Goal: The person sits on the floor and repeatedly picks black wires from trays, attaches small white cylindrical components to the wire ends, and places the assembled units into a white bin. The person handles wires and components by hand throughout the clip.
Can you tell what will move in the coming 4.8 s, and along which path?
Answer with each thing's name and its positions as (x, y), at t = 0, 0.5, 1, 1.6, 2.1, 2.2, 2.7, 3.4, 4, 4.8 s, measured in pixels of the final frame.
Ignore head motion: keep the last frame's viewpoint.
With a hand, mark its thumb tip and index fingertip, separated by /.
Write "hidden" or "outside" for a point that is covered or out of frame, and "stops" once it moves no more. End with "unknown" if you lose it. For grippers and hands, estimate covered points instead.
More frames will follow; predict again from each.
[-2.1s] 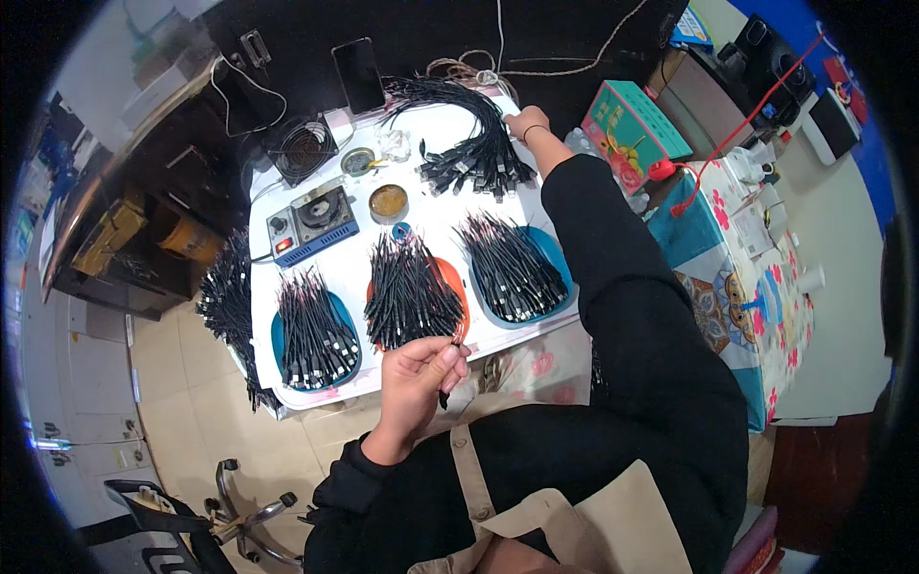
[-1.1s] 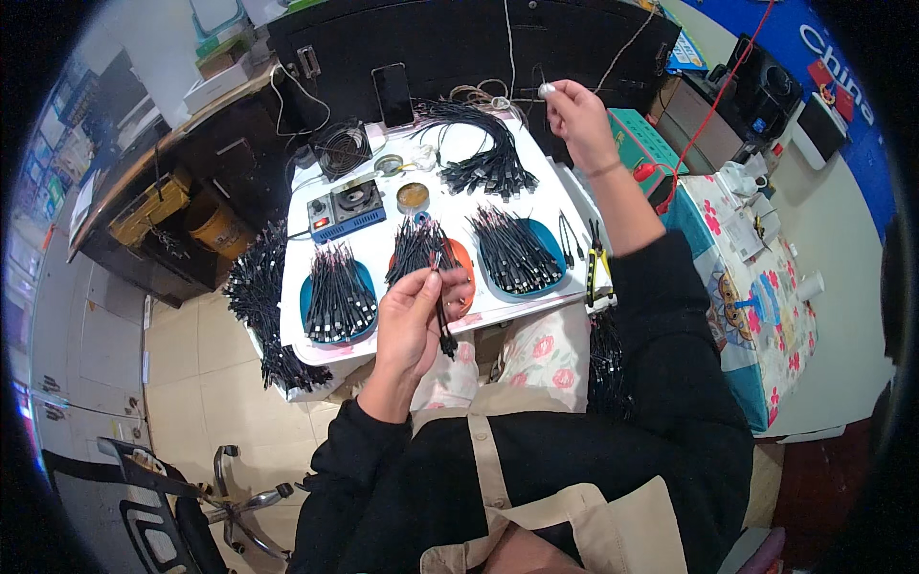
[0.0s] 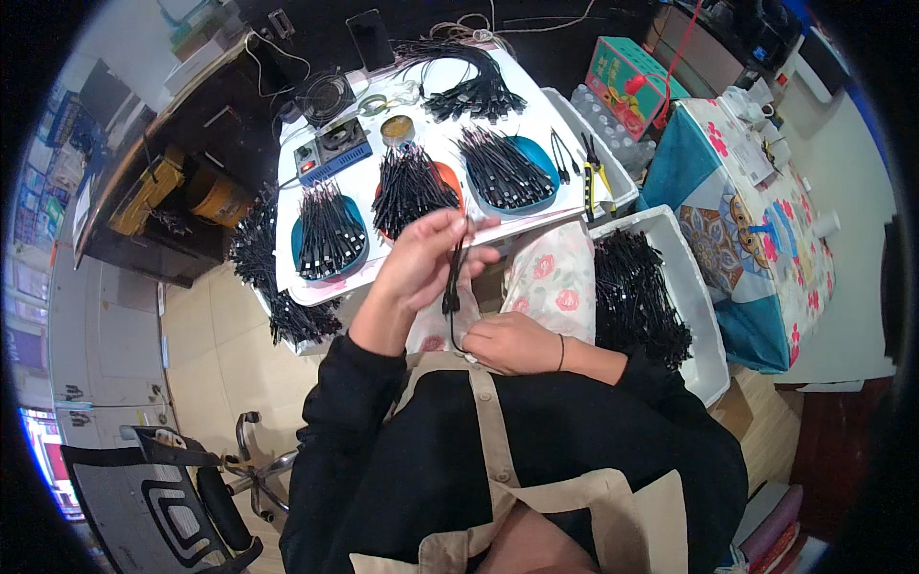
bunch of short black cables: (455, 267) (490, 327) (515, 290) (510, 339) (528, 314) (530, 315) (522, 305) (518, 332) (531, 324) (529, 333)
long black USB cable: (454, 336) (507, 260) (521, 349) hidden hidden hidden hidden hidden hidden (440, 333)
left hand: (460, 219)/(472, 227) (498, 312)/(513, 311) (510, 293)/(510, 272) (517, 311)/(528, 307) (522, 321)/(533, 316) (524, 323)/(534, 318) (516, 312)/(525, 308) (513, 336)/(521, 336) (520, 337)/(519, 320) (509, 355)/(520, 334)
right hand: (477, 355)/(474, 347) (534, 240)/(517, 220) (538, 295)/(546, 290) (553, 307)/(535, 295) (549, 303)/(532, 288) (547, 305)/(530, 290) (535, 287)/(527, 271) (560, 319)/(553, 293) (546, 328)/(544, 316) (537, 327)/(526, 332)

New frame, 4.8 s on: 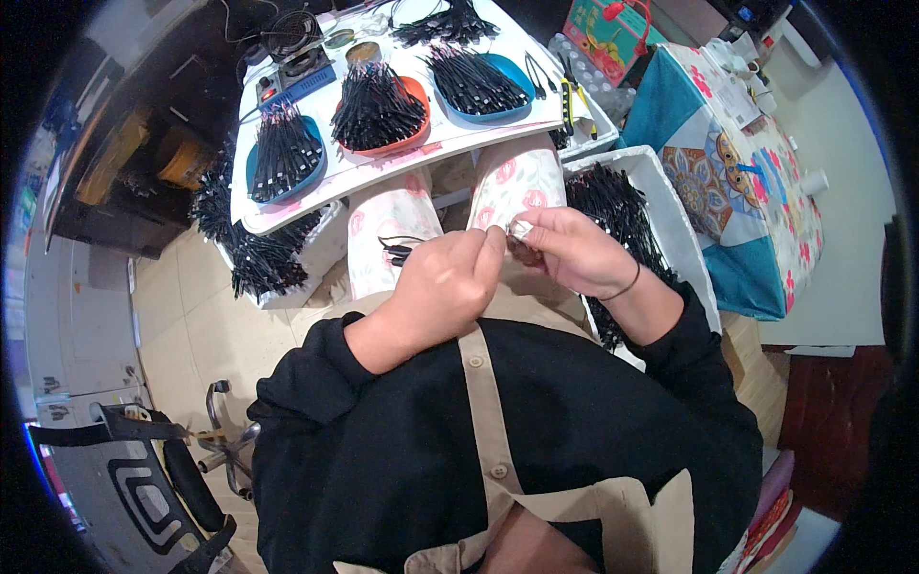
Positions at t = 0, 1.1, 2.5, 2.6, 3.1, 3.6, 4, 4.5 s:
bunch of short black cables: (507, 238) (487, 254) (478, 281) (491, 259) (484, 251) (474, 275) (491, 262) (473, 179)
left hand: (484, 264)/(497, 236) (476, 255)/(487, 248) (473, 263)/(488, 255) (483, 266)/(494, 253) (476, 255)/(481, 248) (463, 263)/(485, 258) (482, 266)/(495, 253) (466, 182)/(477, 178)
right hand: (516, 232)/(503, 240) (516, 246)/(510, 239) (508, 252)/(511, 239) (513, 257)/(515, 240) (522, 244)/(517, 224) (518, 257)/(509, 245) (507, 267)/(506, 244) (489, 180)/(489, 161)

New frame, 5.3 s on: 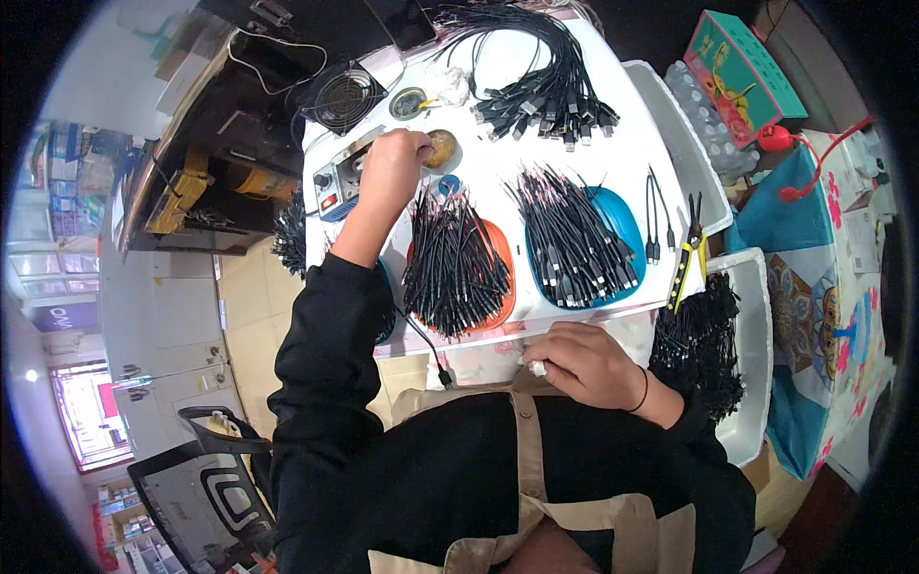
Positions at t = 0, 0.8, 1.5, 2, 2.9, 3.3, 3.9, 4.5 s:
bunch of short black cables: (428, 149) (434, 147) (339, 166) (355, 158) (324, 210) (548, 366) hidden hidden
long black USB cable: (424, 339) (439, 351) (435, 330) (435, 329) (421, 359) hidden hidden hidden
left hand: (426, 151)/(426, 142) (426, 152)/(431, 144) (338, 171)/(334, 168) (348, 160)/(347, 157) (324, 215)/(325, 211) (556, 400)/(571, 367) (488, 383)/(496, 370) (352, 269)/(345, 276)
right hand: (544, 368)/(532, 356) (539, 359)/(532, 346) (532, 375)/(523, 363) (533, 373)/(525, 360) (530, 377)/(511, 357) (537, 415)/(525, 380) (756, 326)/(767, 309) (757, 323)/(758, 313)

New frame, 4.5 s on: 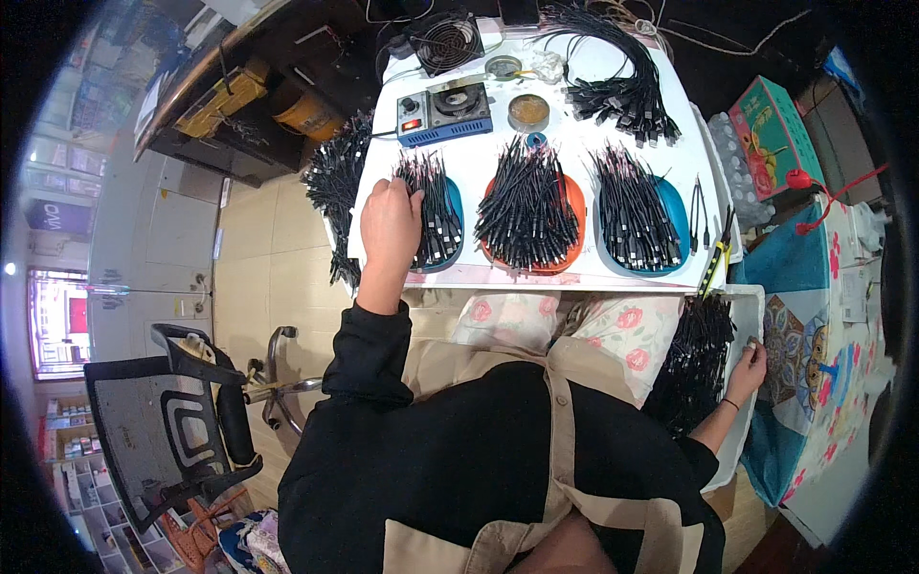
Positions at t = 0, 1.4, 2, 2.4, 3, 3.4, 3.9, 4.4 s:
short black connector cable: (404, 184) (477, 256) (496, 263) (515, 297) (537, 316) (535, 318) (544, 350) (546, 352)
short black connector cable: hidden (560, 177) (514, 239) (528, 297) hidden hidden hidden hidden
left hand: (415, 194)/(405, 199) (476, 224)/(487, 215) (489, 223)/(508, 216) (522, 264)/(537, 259) (538, 294)/(548, 282) (534, 297)/(540, 281) (544, 312)/(558, 324) (544, 326)/(560, 333)
right hand: (752, 347)/(753, 340) (561, 190)/(565, 191) (533, 283)/(537, 272) (573, 293)/(574, 288) (570, 295)/(571, 277) (568, 305)/(569, 288) (574, 316)/(572, 296) (580, 324)/(576, 302)

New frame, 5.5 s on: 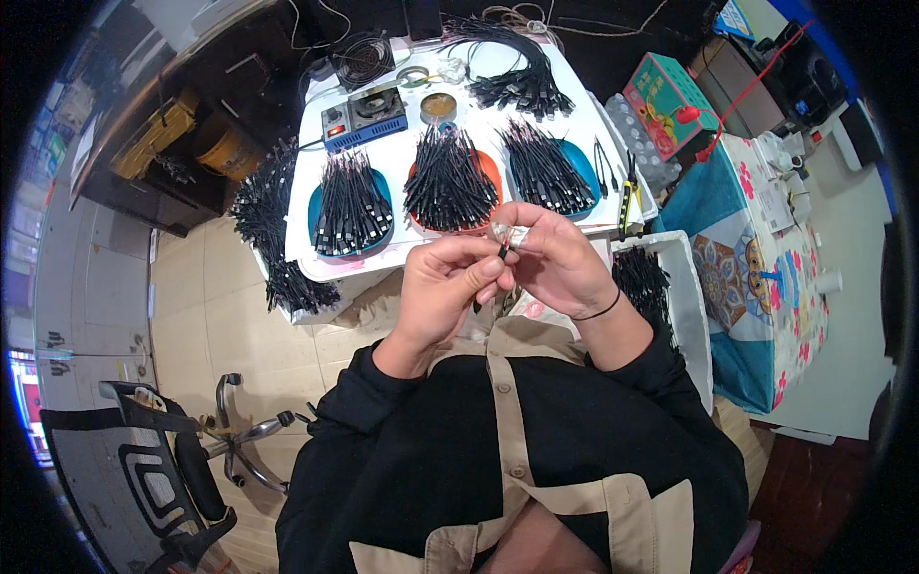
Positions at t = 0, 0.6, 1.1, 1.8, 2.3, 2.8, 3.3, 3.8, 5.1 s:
short black connector cable: (498, 261) (475, 264) (489, 238) (520, 249) (525, 240) (531, 251) (488, 252) (469, 246) (513, 350)
short black connector cable: hidden (560, 151) (562, 134) (526, 222) hidden hidden hidden hidden hidden
long black USB cable: hidden hidden hidden hidden hidden hidden hidden (558, 76) (548, 296)
left hand: (496, 260)/(506, 252) (487, 238)/(495, 233) (486, 207)/(494, 202) (523, 229)/(526, 213) (519, 239)/(528, 228) (528, 258)/(541, 255) (494, 233)/(505, 235) (477, 224)/(489, 224) (520, 325)/(537, 321)
right hand: (517, 235)/(498, 229) (568, 160)/(568, 155) (576, 152)/(578, 151) (548, 251)/(550, 230) (552, 226)/(543, 215) (550, 232)/(531, 225) (563, 80)/(569, 88) (557, 68)/(565, 71) (560, 303)/(554, 289)

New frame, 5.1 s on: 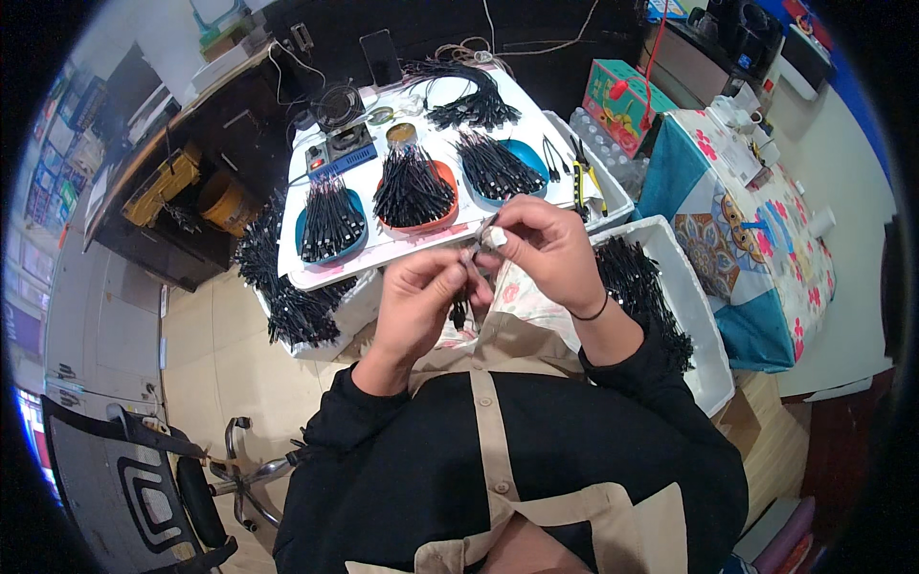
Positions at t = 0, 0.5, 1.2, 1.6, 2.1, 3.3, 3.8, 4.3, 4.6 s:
short black connector cable: (461, 294) (480, 265) (475, 304) (482, 310) (487, 311) (497, 301) (514, 297) (512, 294) (512, 303)
left hand: (462, 267)/(480, 265) (477, 258)/(492, 249) (476, 267)/(494, 269) (485, 290)/(504, 289) (493, 295)/(507, 290) (492, 300)/(502, 305) (503, 308)/(503, 296) (504, 303)/(510, 301) (504, 311)/(513, 313)
right hand: (492, 236)/(486, 229) (500, 256)/(500, 244) (509, 259)/(496, 256) (512, 271)/(491, 262) (508, 279)/(492, 261) (531, 297)/(519, 272) (531, 300)/(530, 285) stops

